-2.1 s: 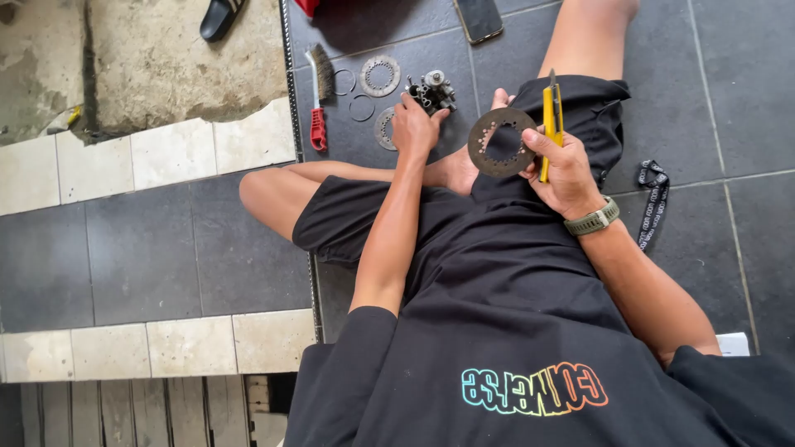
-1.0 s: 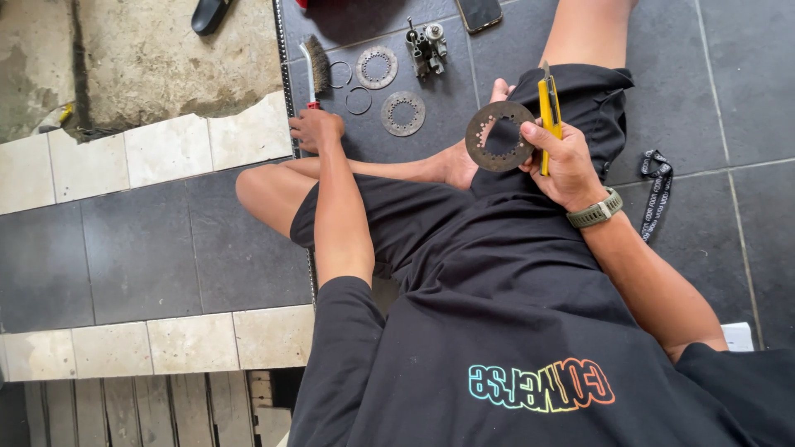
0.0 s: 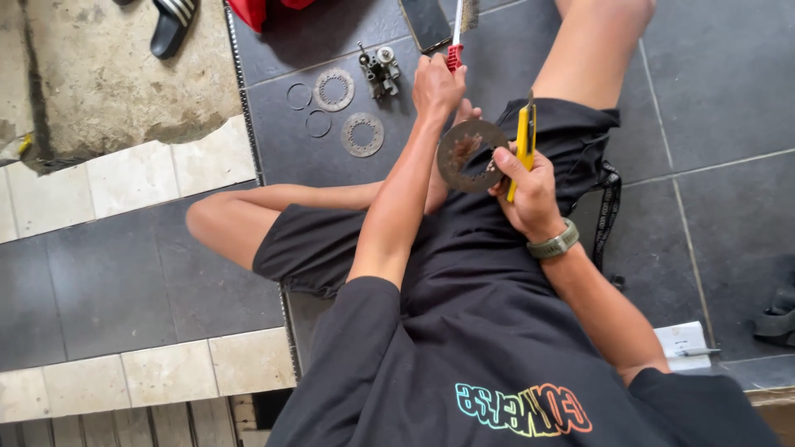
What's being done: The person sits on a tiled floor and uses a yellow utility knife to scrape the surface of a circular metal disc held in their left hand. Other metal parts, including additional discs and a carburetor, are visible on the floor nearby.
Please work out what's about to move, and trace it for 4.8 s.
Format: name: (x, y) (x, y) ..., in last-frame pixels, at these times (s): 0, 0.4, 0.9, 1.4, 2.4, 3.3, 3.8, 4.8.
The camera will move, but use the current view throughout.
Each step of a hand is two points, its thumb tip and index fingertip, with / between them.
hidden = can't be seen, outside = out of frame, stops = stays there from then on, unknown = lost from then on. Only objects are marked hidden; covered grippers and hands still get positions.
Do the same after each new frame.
dark toothed metal disc: (473, 156) (476, 143) (472, 132) (430, 140) (397, 191) (457, 116) (468, 131) (399, 198)
yellow utility knife: (524, 144) (530, 132) (534, 125) (488, 118) (430, 178) (514, 80) (516, 96) (430, 172)
red-handled wire brush: (457, 37) (461, 36) (472, 43) stops
left hand: (462, 65)/(448, 69) (472, 62)/(449, 55) outside/(420, 1) (366, 114)/(418, 87) (365, 172)/(402, 146) (420, 72)/(487, 95) (397, 184)/(383, 180) (348, 175)/(408, 157)
right hand: (499, 151)/(500, 155) (501, 140)/(501, 149) (502, 130)/(506, 136) (457, 130)/(467, 131) (428, 180)/(428, 165) (488, 89)/(496, 95) (496, 109)/(502, 117) (418, 176)/(421, 164)

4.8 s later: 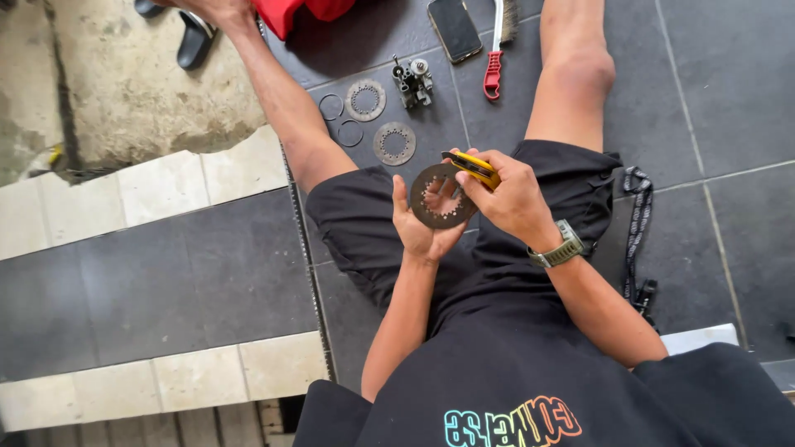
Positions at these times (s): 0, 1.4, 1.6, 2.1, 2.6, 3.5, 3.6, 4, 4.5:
dark toothed metal disc: (443, 196) (432, 200) (434, 200) (437, 196) (431, 179) (436, 184) (437, 185) (426, 182) (425, 180)
yellow utility knife: (473, 169) (437, 185) (440, 183) (444, 183) (464, 157) (451, 169) (443, 174) (437, 191) (438, 201)
left hand: (390, 177)/(450, 155) (412, 176)/(446, 168) (410, 176)/(449, 163) (415, 174)/(450, 170) (408, 162)/(442, 154) (410, 163)/(446, 157) (413, 161)/(451, 155) (394, 163)/(441, 148) (391, 165)/(428, 141)
right hand: (461, 174)/(464, 161) (425, 189)/(432, 178) (432, 185)/(439, 175) (437, 185)/(437, 174) (466, 156)/(458, 144) (461, 172)/(440, 156) (448, 175)/(436, 160) (434, 196)/(431, 179) (432, 207)/(434, 195)

